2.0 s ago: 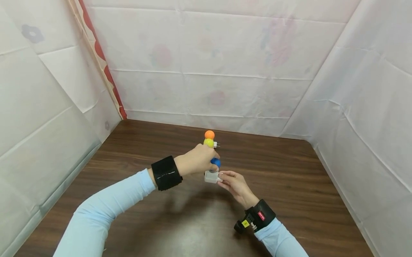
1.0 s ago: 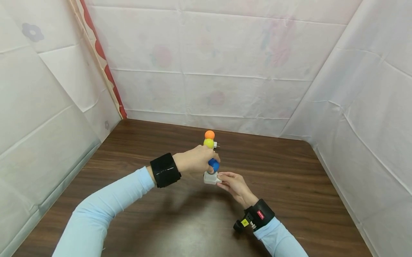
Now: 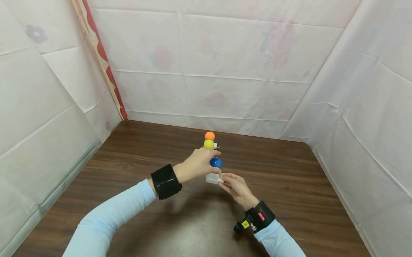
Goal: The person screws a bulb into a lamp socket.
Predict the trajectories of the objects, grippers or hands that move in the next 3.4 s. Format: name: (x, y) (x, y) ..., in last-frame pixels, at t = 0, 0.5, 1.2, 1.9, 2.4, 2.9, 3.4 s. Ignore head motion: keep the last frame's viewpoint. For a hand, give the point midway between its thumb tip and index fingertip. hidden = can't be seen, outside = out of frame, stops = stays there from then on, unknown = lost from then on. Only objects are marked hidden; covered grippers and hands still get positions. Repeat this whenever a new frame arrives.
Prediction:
left hand: (215, 164) (214, 165) (209, 168) (212, 165) (212, 165) (211, 165) (207, 166)

